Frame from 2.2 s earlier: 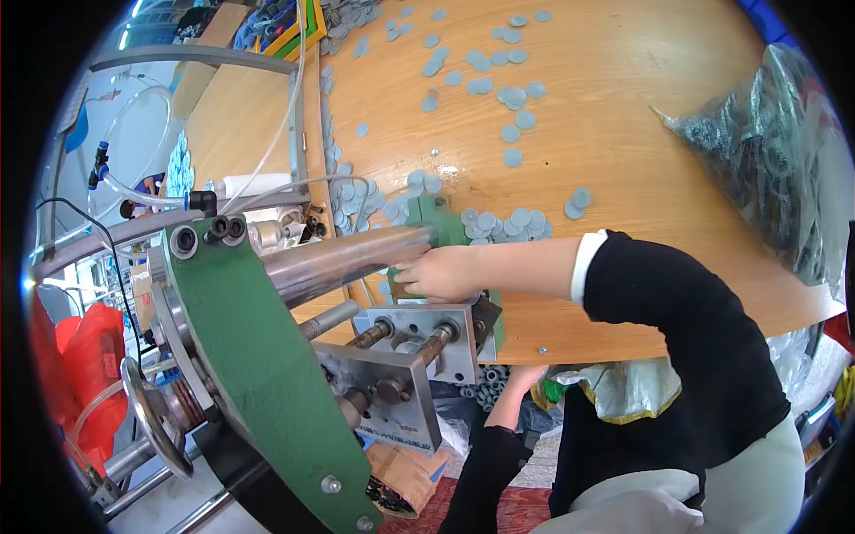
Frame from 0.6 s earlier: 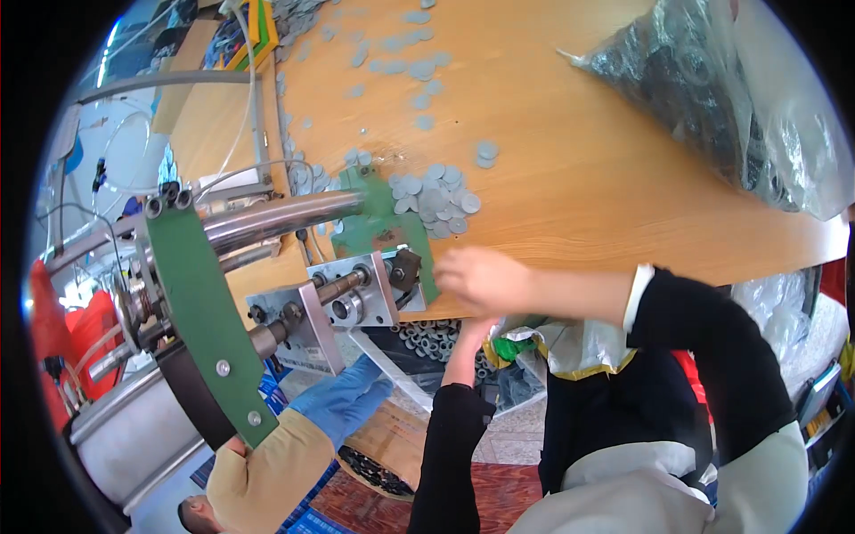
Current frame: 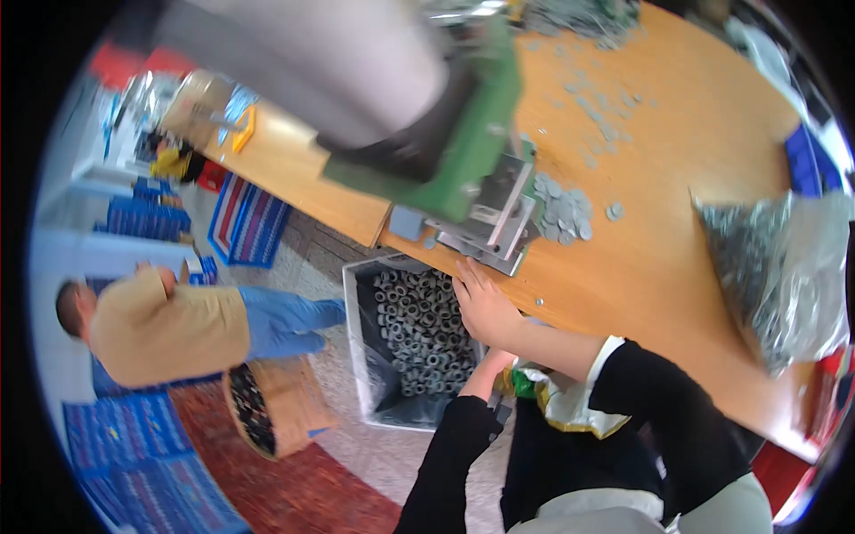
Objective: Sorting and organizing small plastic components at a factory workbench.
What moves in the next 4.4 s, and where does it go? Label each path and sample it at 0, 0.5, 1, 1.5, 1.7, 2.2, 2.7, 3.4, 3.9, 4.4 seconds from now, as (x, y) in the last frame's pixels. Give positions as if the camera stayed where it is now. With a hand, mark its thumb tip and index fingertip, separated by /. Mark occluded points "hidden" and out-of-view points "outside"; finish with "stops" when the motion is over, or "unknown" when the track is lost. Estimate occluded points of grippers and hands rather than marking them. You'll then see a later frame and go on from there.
gold and green foil bag: (561, 400) (561, 382) (567, 378) stops
left hand: (521, 346)/(524, 321) (531, 350)/(527, 328) (536, 350)/(535, 325) (541, 347)/(540, 323) (542, 346)/(541, 323) (538, 350)/(536, 327) (540, 347)/(540, 325) (539, 349)/(539, 326) (538, 353)/(538, 328) (528, 348)/(530, 323)
right hand: (468, 310)/(459, 281) (470, 261)/(478, 229) (452, 237)/(478, 209) (465, 233)/(491, 212) (464, 230)/(467, 200) (473, 231)/(485, 213) (477, 231)/(489, 217) (502, 232)/(501, 212) (495, 248)/(478, 239) (504, 289)/(498, 282)

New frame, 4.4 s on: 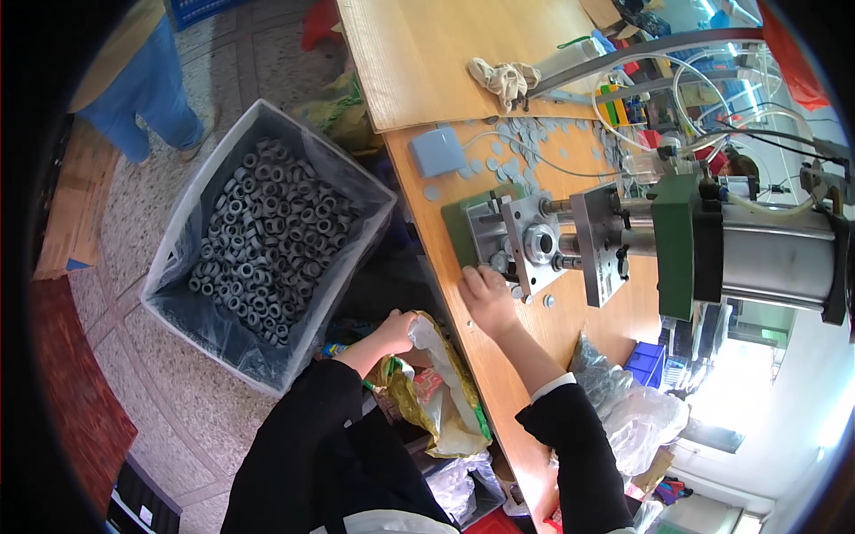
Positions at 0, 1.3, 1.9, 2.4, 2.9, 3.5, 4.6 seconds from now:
gold and green foil bag: (434, 390) (439, 399) (434, 401) (433, 399) (433, 409) (426, 413) (425, 385)
left hand: (404, 342)/(415, 320) (402, 349)/(416, 321) (433, 368)/(423, 332) (426, 361)/(415, 323) (404, 344)/(409, 323) (409, 343)/(411, 322) (414, 320)/(418, 305)
right hand: (466, 293)/(466, 283) (422, 387)/(421, 379) (414, 400)/(414, 393) (407, 394)/(408, 391) (428, 361)/(435, 349) (425, 333)/(457, 305) (469, 334)/(474, 315)

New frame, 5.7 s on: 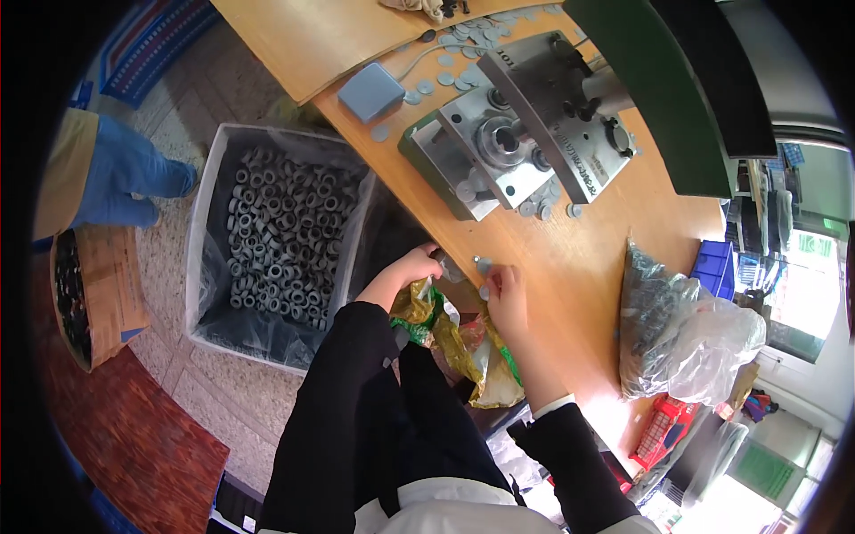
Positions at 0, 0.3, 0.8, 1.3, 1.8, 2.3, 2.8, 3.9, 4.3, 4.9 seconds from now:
gold and green foil bag: (465, 340) (461, 341) (455, 345) (446, 338) (455, 334) (458, 337) (461, 336) (449, 342) stops
left hand: (439, 276)/(447, 251) (435, 277)/(444, 251) (436, 276)/(444, 252) (435, 282)/(446, 257) (427, 272)/(438, 245) (429, 273)/(439, 247) (430, 276)/(441, 249) (426, 278)/(437, 250) (427, 282)/(437, 256) (420, 282)/(431, 254)
right hand: (490, 283)/(492, 274) (483, 273)/(492, 257) (455, 240)/(462, 213) (413, 170)/(466, 144) (459, 197)/(470, 165) (468, 205)/(468, 182) (467, 212)/(462, 189) (457, 305)/(468, 286) (437, 253)/(432, 225) (466, 306)/(465, 297)

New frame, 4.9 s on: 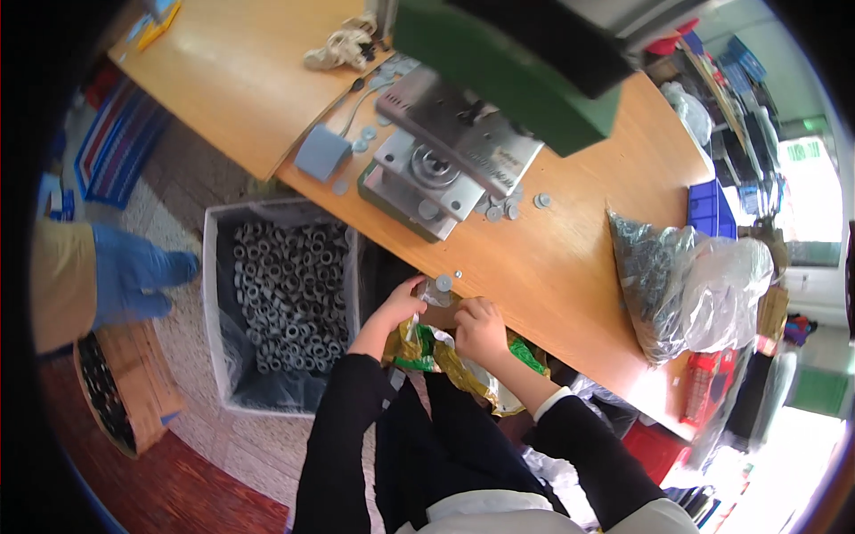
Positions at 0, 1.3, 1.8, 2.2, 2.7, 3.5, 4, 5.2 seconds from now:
pile of grey plastic discs: (501, 206) (494, 209) (494, 200) (493, 220) (499, 222) (495, 346) hidden hidden
left hand: (424, 309)/(429, 280) (412, 318)/(412, 300) (417, 315)/(422, 296) (428, 313)/(433, 289) (424, 314)/(430, 295) (420, 326)/(421, 301) (412, 326)/(409, 290) (417, 326)/(415, 289)
right hand: (467, 319)/(464, 312) (478, 194)/(480, 159) (488, 216)/(494, 175) (483, 238)/(485, 211) (492, 232)/(501, 222) (478, 340)/(484, 339) (467, 340)/(470, 333) (529, 207)/(560, 196)

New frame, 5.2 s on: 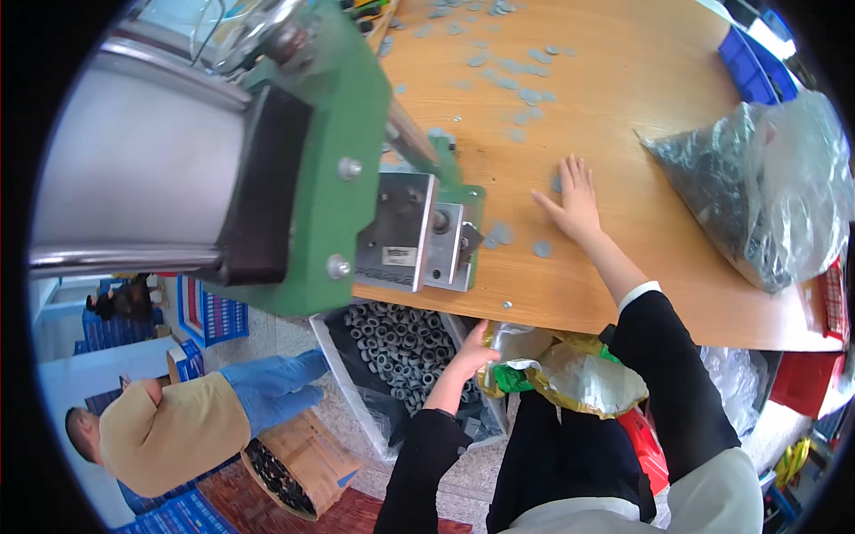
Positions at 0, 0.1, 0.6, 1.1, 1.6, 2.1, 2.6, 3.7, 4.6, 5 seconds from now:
gold and green foil bag: (564, 371) (552, 368) (542, 362) (538, 368) (538, 366) (545, 369) (551, 368) (566, 374) (578, 387) (571, 385)
small stack of grey discs: (558, 183) hidden hidden hidden hidden hidden (545, 254) hidden hidden hidden
handful of grey plastic discs: (524, 91) (524, 91) (524, 91) (524, 91) (524, 91) (524, 91) (524, 91) (524, 91) (501, 104) (532, 147)
left hand: (497, 356)/(488, 320) (493, 357)/(487, 318) (503, 358)/(495, 313) (501, 363)/(492, 315) (503, 356)/(494, 310) (507, 357)/(501, 313) (494, 358)/(487, 319) (492, 359)/(487, 326) (504, 379)/(492, 347) (505, 378)/(490, 343)
right hand: (541, 197)/(567, 163) (502, 223)/(515, 181) (506, 277)/(496, 259) (515, 271)/(517, 261) (514, 268)/(519, 266) (520, 272)/(523, 269) (533, 251)/(539, 261) (533, 377)/(519, 361) (471, 86)/(466, 67) (508, 131)/(494, 127)

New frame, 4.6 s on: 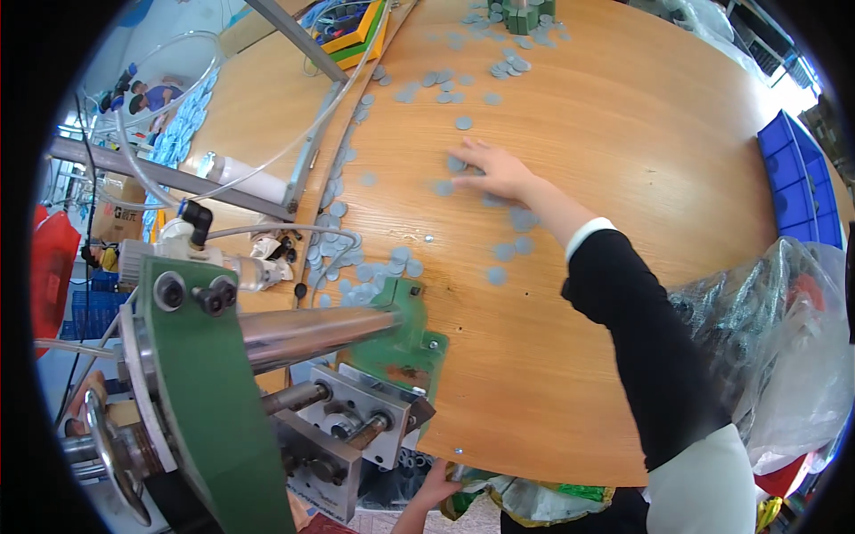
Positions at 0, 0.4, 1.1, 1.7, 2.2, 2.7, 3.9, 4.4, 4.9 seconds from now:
gold and green foil bag: (532, 499) (526, 497) (534, 496) (498, 481) (496, 478) (521, 486) (498, 442) (501, 425) (538, 452)
handful of grey plastic discs: (501, 200) (526, 281) (538, 278) (466, 272) (498, 276) (537, 458) hidden hidden hidden
left hand: (463, 483)/(456, 450) (463, 483)/(455, 447) (467, 475)/(468, 446) (459, 465)/(456, 441) (455, 471)/(453, 437) (457, 470)/(458, 433) (474, 450)/(479, 440) (467, 424)/(457, 398) (461, 440)/(456, 408)
right hand: (466, 180)/(464, 146) (499, 263)/(484, 246) (547, 281)/(585, 237) (482, 300)/(485, 267) (496, 290)/(498, 279) (525, 455)/(524, 455) (498, 503)/(498, 485) (515, 520)/(509, 509) (548, 404)/(552, 399)

